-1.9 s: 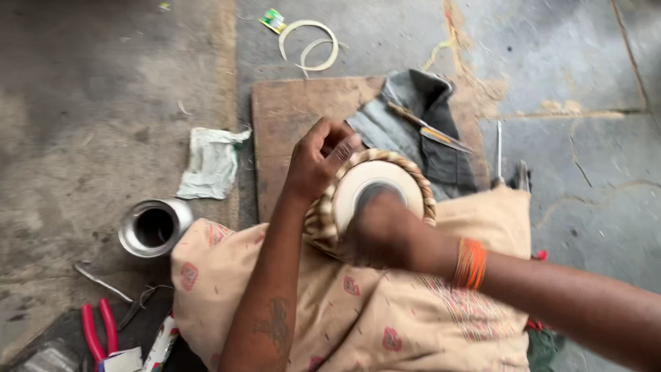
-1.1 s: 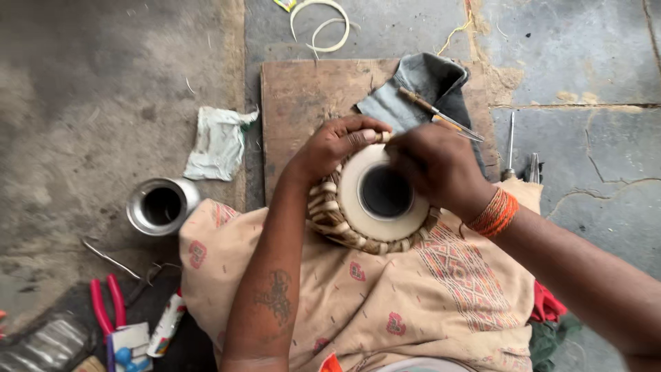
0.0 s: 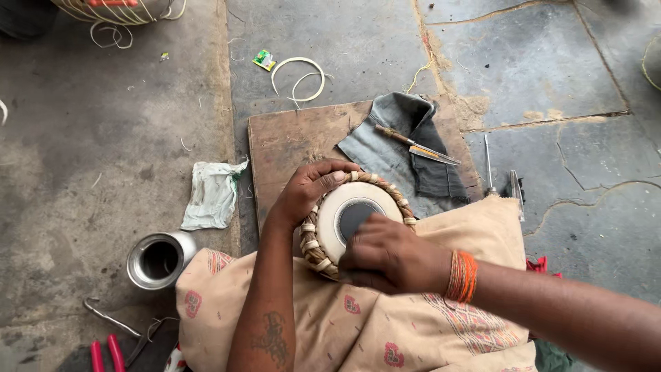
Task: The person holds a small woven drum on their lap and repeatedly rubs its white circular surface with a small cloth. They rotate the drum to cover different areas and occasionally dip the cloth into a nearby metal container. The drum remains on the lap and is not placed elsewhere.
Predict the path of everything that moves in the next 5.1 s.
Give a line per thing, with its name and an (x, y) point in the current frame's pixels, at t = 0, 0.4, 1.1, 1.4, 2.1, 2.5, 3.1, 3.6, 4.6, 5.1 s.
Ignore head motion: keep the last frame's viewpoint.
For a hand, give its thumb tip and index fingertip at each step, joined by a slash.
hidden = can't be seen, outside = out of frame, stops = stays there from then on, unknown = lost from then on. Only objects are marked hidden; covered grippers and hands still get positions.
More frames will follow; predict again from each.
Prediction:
small dark rubbing pad: (362, 272) (366, 198) (369, 189) (358, 187) (357, 239) (357, 270) (356, 275) (355, 196) hidden hidden
right hand: (358, 248)/(360, 240) (363, 207)/(364, 200) (365, 214)/(365, 212) (356, 210)/(357, 203) (362, 236)/(352, 223) (348, 259)/(349, 251) (345, 270)/(345, 260) (343, 215)/(345, 202) (336, 224)/(340, 216) (333, 219)/(335, 211)

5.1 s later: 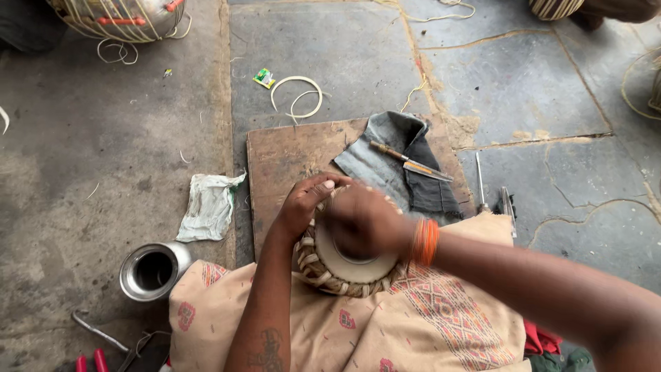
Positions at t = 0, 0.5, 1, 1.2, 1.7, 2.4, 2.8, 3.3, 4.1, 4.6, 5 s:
left hand: (339, 179)/(358, 177) (336, 174)/(356, 175) (334, 175)/(350, 170) (335, 173)/(355, 176) (329, 177)/(349, 165) (334, 173)/(353, 172) (333, 171)/(351, 174) (328, 181)/(346, 166) (332, 174)/(351, 178) (338, 170)/(355, 167) (341, 172)/(357, 170)
right hand: (329, 230)/(331, 223) (328, 258)/(328, 255) (325, 234)/(325, 223) (331, 260)/(329, 250) (325, 222)/(327, 215) (325, 248)/(322, 239) (325, 259)/(322, 252) (323, 228)/(323, 221) (320, 265)/(316, 254) (334, 225)/(324, 219) (330, 247)/(331, 242)

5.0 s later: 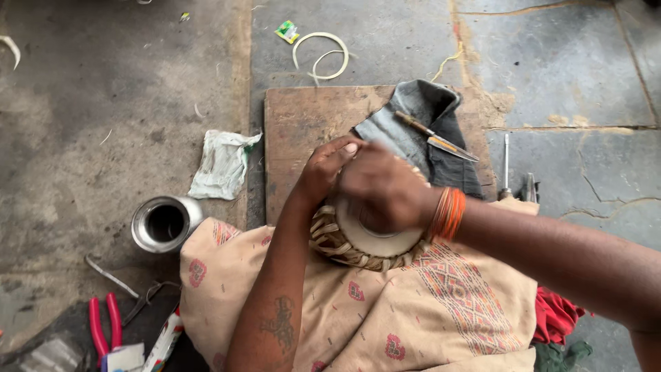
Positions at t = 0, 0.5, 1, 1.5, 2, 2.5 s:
left hand: (365, 139)/(382, 139) (366, 138)/(384, 145) (364, 142)/(385, 142) (368, 139)/(385, 145) (349, 134)/(344, 147) (375, 154)/(393, 149)
right hand: (346, 217)/(348, 212) (351, 192)/(348, 187) (360, 207)/(356, 200) (384, 205)/(382, 204) (371, 191)/(368, 183) (371, 218)/(370, 211)

